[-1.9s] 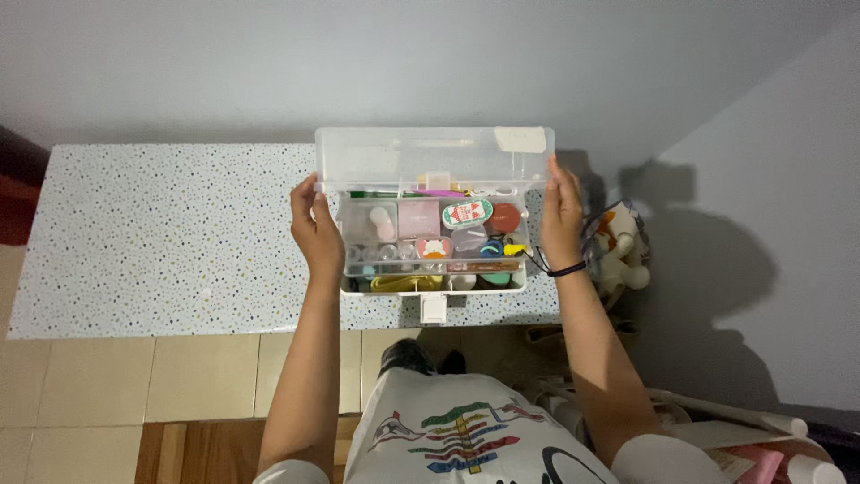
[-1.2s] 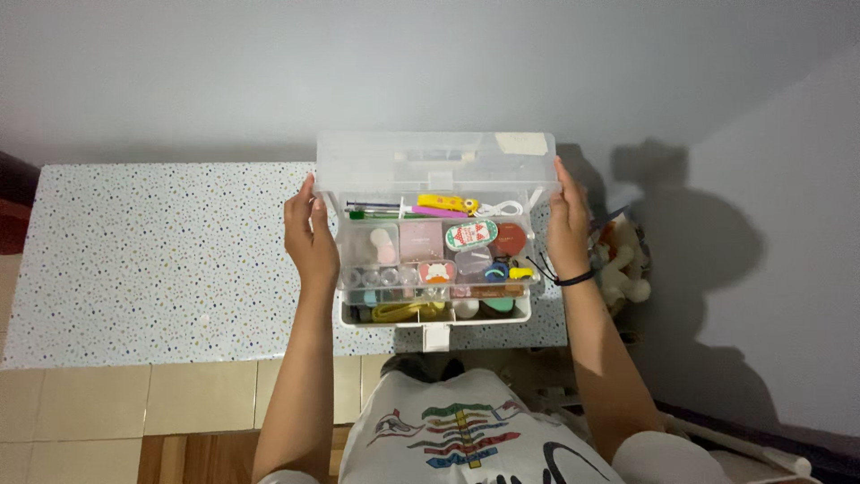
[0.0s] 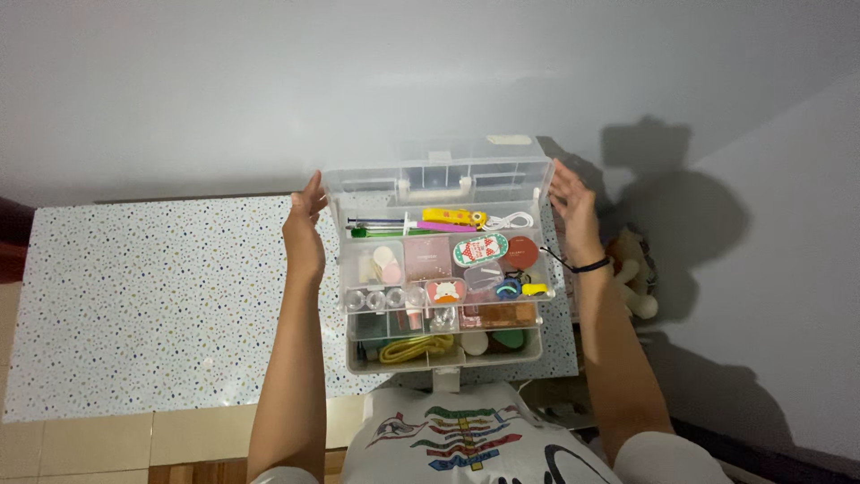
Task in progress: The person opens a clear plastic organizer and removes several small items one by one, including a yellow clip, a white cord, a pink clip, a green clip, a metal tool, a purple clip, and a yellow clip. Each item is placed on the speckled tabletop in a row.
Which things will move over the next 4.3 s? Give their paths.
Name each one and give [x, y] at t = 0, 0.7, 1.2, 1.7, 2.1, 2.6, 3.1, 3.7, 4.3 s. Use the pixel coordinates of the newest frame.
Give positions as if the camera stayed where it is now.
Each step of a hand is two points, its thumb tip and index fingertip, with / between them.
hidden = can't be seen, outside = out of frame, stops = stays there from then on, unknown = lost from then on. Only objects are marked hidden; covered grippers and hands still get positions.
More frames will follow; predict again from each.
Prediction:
clear plastic tiered organizer box: [442, 272] [442, 273] [447, 273] [449, 275] [450, 273] [449, 271] [447, 272] [441, 280] [447, 308]
left hand: [292, 193]/[316, 173] [291, 198]/[329, 179] [295, 195]/[329, 174] [290, 197]/[326, 176] [301, 199]/[332, 180] [308, 204]/[338, 187] [318, 241]/[341, 220] [337, 276]/[342, 254] [350, 317]/[336, 289]
right hand: [579, 177]/[553, 161] [594, 180]/[564, 161] [592, 182]/[558, 164] [606, 182]/[553, 163] [596, 183]/[546, 170] [593, 191]/[546, 176] [588, 226]/[546, 212] [575, 263]/[540, 246] [543, 288]/[527, 269]

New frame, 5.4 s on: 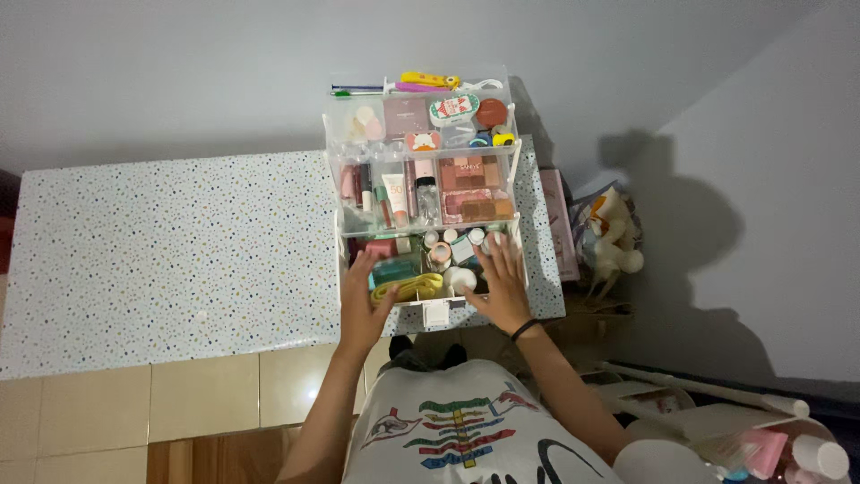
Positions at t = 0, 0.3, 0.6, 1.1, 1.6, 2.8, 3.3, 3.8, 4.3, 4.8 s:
yellow cartoon clip: [430, 79] [430, 79] [430, 79] [430, 79] [430, 79] [430, 79] [430, 79] [425, 93] stops
left hand: [395, 287]/[374, 254] [399, 267]/[384, 238] [398, 262]/[385, 232] [398, 258]/[386, 232] [398, 252]/[388, 232] [410, 162]/[411, 147] [402, 122]/[410, 105] [402, 120]/[410, 111] [404, 118]/[409, 107] [402, 113]/[409, 97]
right hand: [463, 287]/[475, 244] [467, 279]/[477, 241] [465, 276]/[474, 238] [468, 276]/[473, 242] [475, 261]/[479, 231] [470, 177]/[467, 162] [466, 162]/[464, 147] stops

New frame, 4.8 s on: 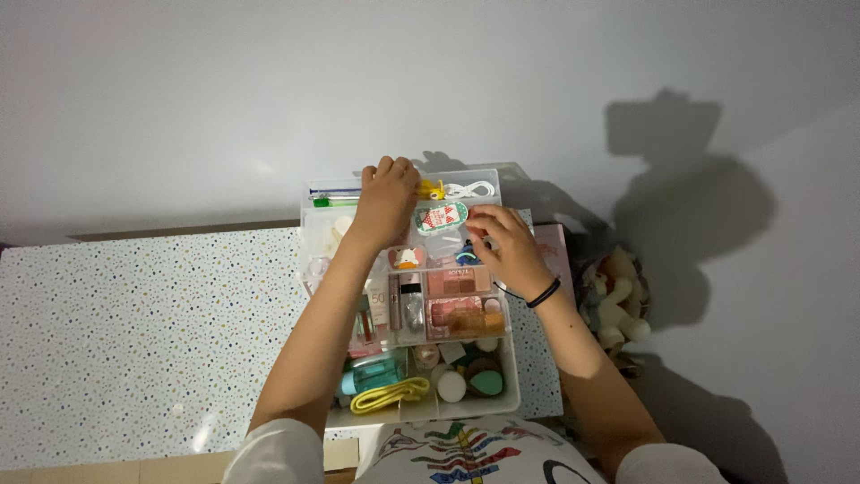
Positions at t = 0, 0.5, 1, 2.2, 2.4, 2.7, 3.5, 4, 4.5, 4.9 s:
yellow cartoon clip: [429, 191] [432, 188] [462, 234] [391, 333] [348, 387] outside outside outside outside outside
left hand: [409, 195]/[414, 180] [423, 201]/[420, 178] [454, 237]/[448, 232] [405, 310]/[390, 292] [370, 344]/[362, 336] [304, 434]/[299, 430] outside outside outside outside
right hand: [472, 239]/[469, 224] [472, 240]/[472, 212] [464, 250]/[463, 232] [422, 317]/[419, 292] [393, 349]/[387, 328] [336, 424]/[325, 412] outside outside outside outside

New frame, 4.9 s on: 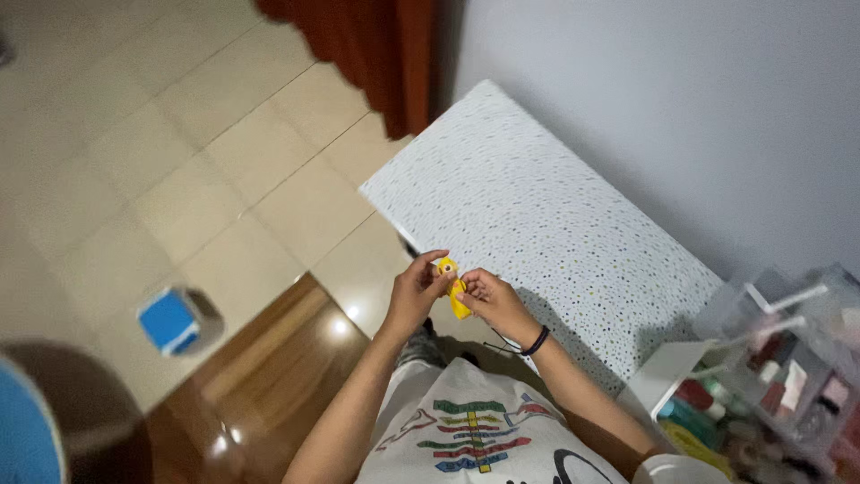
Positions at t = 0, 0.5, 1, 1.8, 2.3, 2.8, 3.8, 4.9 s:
yellow cartoon clip: [454, 286] [504, 269] [563, 288] [582, 262] [598, 238] [598, 228] [617, 238] [617, 238]
left hand: [450, 277]/[446, 256] [494, 255]/[501, 239] [544, 259]/[553, 251] [562, 230]/[564, 230] [563, 224]/[567, 224] [560, 225]/[562, 224] [570, 221]/[572, 220] [581, 340]/[591, 334]
right hand: [460, 298]/[460, 288] [504, 278]/[506, 273] [557, 288]/[562, 293] [605, 253]/[604, 257] [618, 237]/[626, 237] [572, 236]/[590, 224] [591, 256]/[606, 244] [578, 381]/[592, 379]

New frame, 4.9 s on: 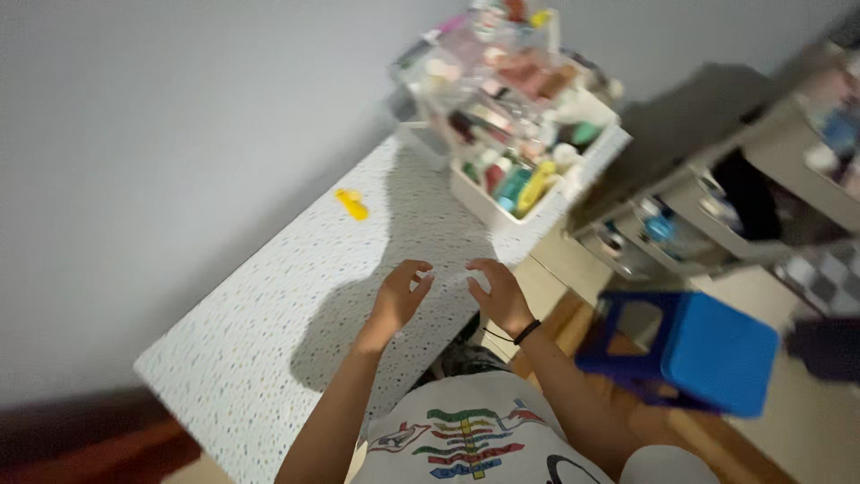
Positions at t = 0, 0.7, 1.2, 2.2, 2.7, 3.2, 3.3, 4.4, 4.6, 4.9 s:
left hand: [430, 279]/[427, 266] [564, 312]/[564, 302] [665, 312]/[663, 300] [707, 232]/[712, 224] [664, 169]/[665, 157] [588, 119]/[587, 105] [579, 118]/[575, 105] [505, 91]/[498, 85] [498, 86]/[491, 79] [491, 82]/[484, 75]
right hand: [471, 282]/[470, 268] [599, 341]/[603, 329] [692, 342]/[699, 333] [735, 256]/[738, 243] [677, 192]/[679, 178] [609, 146]/[604, 133] [604, 135]/[599, 123] [534, 60]/[526, 49] [526, 54]/[517, 45] [515, 45]/[502, 36]

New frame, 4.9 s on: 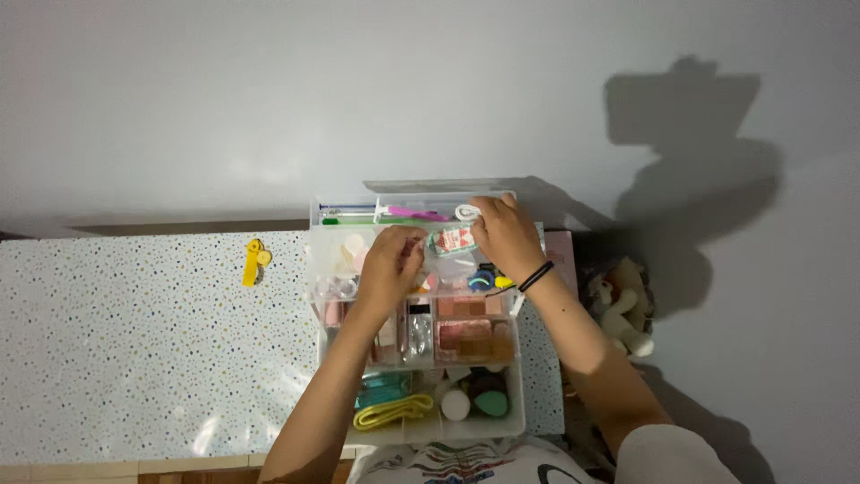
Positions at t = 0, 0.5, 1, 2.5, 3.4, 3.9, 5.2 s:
coiled white cord: [470, 211] [473, 213] [467, 210] [402, 337] [324, 479] outside outside
left hand: [420, 246]/[420, 234] [418, 236]/[417, 224] [415, 239]/[417, 223] [409, 365]/[390, 339] outside outside outside
right hand: [480, 220]/[475, 203] [480, 220]/[480, 207] [474, 215]/[478, 205] [417, 329]/[418, 323] [339, 456]/[335, 457] outside [172, 480]/[167, 469]

